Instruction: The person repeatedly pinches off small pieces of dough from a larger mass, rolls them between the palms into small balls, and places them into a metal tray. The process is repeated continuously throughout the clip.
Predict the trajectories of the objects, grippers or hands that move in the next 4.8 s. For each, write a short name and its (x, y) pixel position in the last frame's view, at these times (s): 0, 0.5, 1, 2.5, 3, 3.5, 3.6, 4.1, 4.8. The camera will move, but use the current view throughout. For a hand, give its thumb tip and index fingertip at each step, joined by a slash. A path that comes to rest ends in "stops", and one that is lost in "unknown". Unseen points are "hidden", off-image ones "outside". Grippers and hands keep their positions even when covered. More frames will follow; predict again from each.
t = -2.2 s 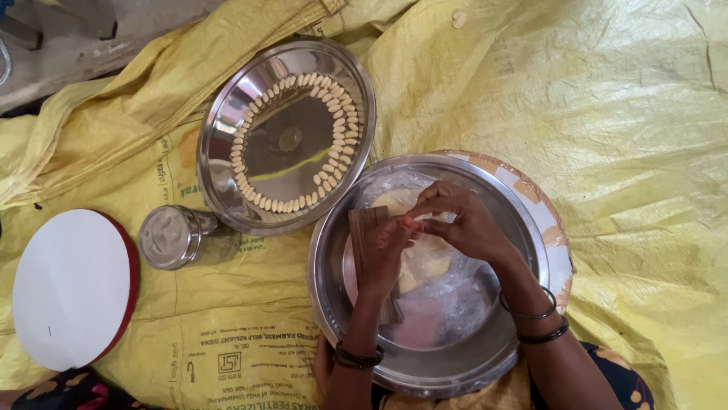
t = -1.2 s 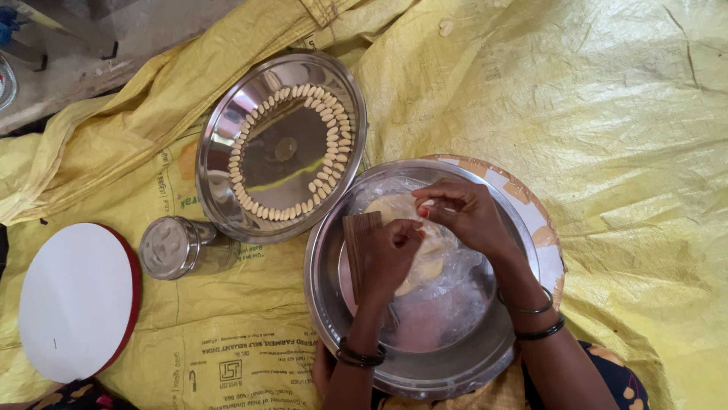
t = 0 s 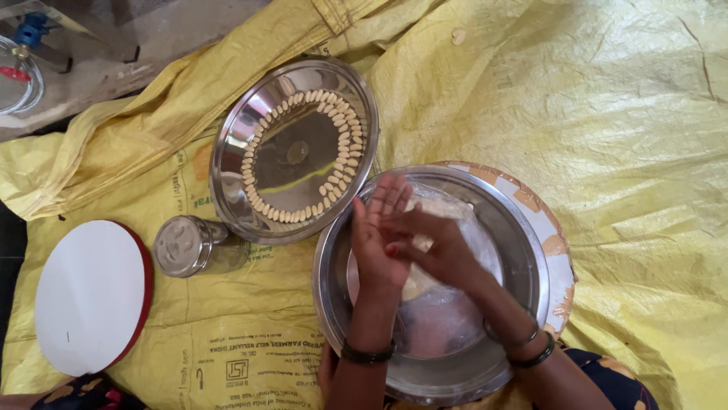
small dough ball: (420, 219) (397, 226) (372, 234) hidden hidden (473, 200) (475, 202) hidden hidden
left hand: (348, 203)/(385, 179) (306, 206)/(352, 167) (302, 207)/(350, 164) (319, 197)/(367, 161) (317, 203)/(363, 168) (430, 210)/(429, 189) (439, 218)/(441, 187) (427, 230)/(421, 208) (410, 248)/(408, 229)
right hand: (394, 253)/(388, 225) (383, 270)/(360, 246) (387, 263)/(372, 228) (399, 261)/(382, 221) (386, 262)/(372, 248) (476, 207)/(469, 196) (482, 209)/(477, 198) (480, 203)/(466, 193) (434, 253)/(425, 241)

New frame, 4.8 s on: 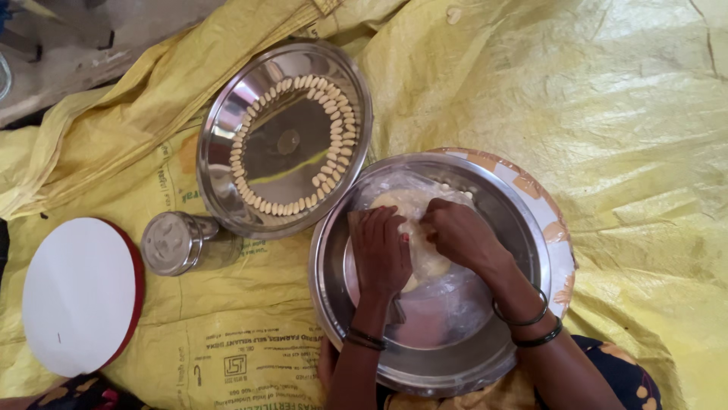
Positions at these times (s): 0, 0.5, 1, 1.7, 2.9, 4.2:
large steel basin: (430, 273) (430, 273) (430, 273) (430, 273) (389, 320) outside
grooved wooden board: (359, 260) (359, 260) (359, 260) (367, 275) outside outside
left hand: (405, 234)/(403, 214) (407, 233)/(408, 210) (407, 234)/(408, 212) (383, 247)/(344, 234) (333, 303)/(294, 279) (396, 343)/(399, 304)
right hand: (429, 238)/(420, 226) (434, 235)/(424, 229) (425, 233)/(425, 227) (433, 240)/(422, 230) (394, 291)/(385, 285) (412, 321)/(400, 311)

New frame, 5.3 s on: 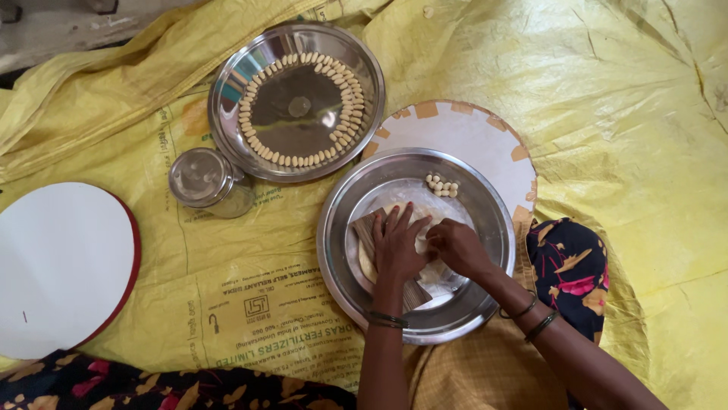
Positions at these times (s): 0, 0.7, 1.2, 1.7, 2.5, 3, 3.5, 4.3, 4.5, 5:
left hand: (435, 255)/(430, 219) (436, 254)/(432, 219) (428, 232)/(422, 207) (373, 196)/(409, 165) (375, 191)/(423, 163) (354, 192)/(395, 158) (362, 194)/(407, 161) (356, 192)/(404, 159) (358, 194)/(402, 161) (348, 196)/(391, 162)
right hand: (432, 247)/(429, 239) (434, 249)/(434, 246) (442, 229)/(435, 226) (422, 255)/(422, 213) (411, 269)/(411, 216) (405, 277)/(401, 225) (410, 270)/(410, 218) (400, 278)/(396, 223) (403, 267)/(404, 215) (394, 278)/(390, 223)

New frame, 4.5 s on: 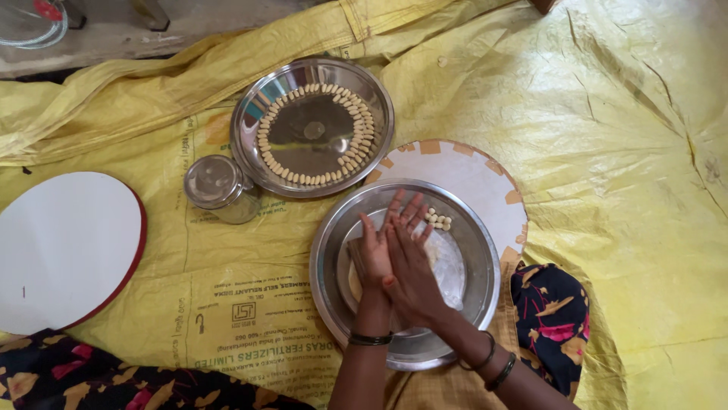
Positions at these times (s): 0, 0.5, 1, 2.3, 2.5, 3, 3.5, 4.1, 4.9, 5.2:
grooved wooden board: (357, 264) (357, 264) (357, 264) (357, 264) (357, 264) (357, 264) (357, 264) (384, 285) (372, 289) (372, 289)
small dough ball: hidden hidden hidden hidden hidden (449, 227) (429, 212) hidden hidden hidden
left hand: (354, 214)/(399, 190) (344, 215)/(389, 190) (346, 218)/(389, 194) (335, 223)/(379, 196) (343, 222)/(385, 198) (431, 245)/(423, 210) (409, 248)/(402, 226) (384, 257)/(348, 243) (399, 265)/(389, 235) (401, 261)/(389, 231)
right hand: (387, 288)/(395, 240) (378, 298)/(381, 246) (378, 291)/(385, 239) (377, 298)/(381, 250) (384, 279)/(380, 246) (450, 231)/(450, 223) (433, 215)/(429, 203) (422, 251)/(432, 238) (381, 230)/(364, 219) (390, 211)/(391, 204)

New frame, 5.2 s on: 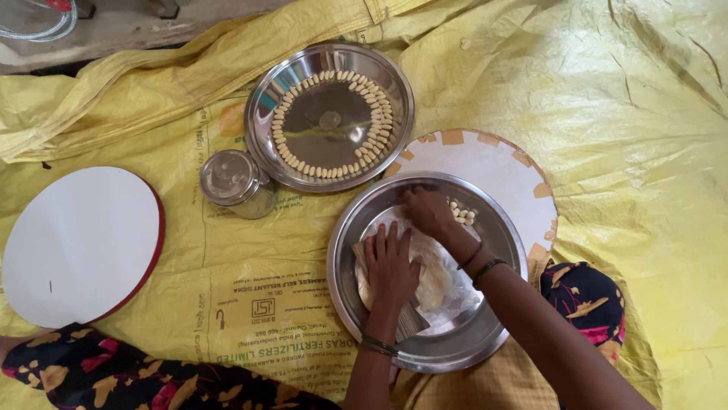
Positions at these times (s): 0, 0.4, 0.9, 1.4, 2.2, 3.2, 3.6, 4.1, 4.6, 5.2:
oblong dough piece: hidden hidden hidden hidden hidden hidden (437, 163) (447, 150) (441, 157) (441, 157)
left hand: (419, 260)/(406, 229) (418, 261)/(405, 229) (415, 257)/(405, 228) (415, 256)/(405, 227) (414, 251)/(405, 226) (410, 247)/(412, 234) (411, 247)/(411, 236) (407, 244)/(409, 228) (409, 247)/(414, 229) (409, 258)/(425, 235)
right hand: (408, 207)/(408, 199) (414, 214)/(411, 210) (463, 245)/(452, 243) (453, 219)/(449, 219) (457, 227)/(449, 221) (433, 220)/(434, 210) (438, 160)/(433, 156) (442, 151)/(437, 146) (434, 261)/(419, 250) (423, 270)/(421, 259)

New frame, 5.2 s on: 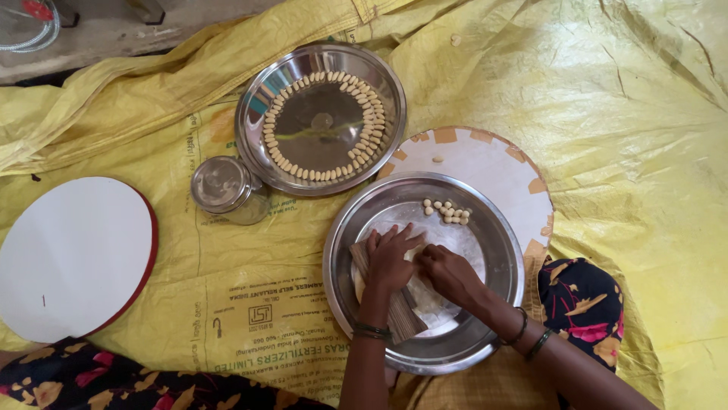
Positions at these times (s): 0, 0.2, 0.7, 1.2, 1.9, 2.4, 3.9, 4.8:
left hand: (407, 261)/(423, 237) (419, 267)/(428, 242) (430, 274)/(427, 235) (435, 274)/(428, 234) (436, 272)/(427, 234) (436, 274)/(427, 234) (438, 275)/(425, 235) (364, 212)/(405, 180)
right hand: (422, 273)/(420, 261) (426, 265)/(422, 253) (426, 264)/(423, 252) (436, 261)/(430, 253) (434, 268)/(433, 261) (437, 253)/(434, 251) (431, 249)/(424, 237) (406, 282)/(402, 242)

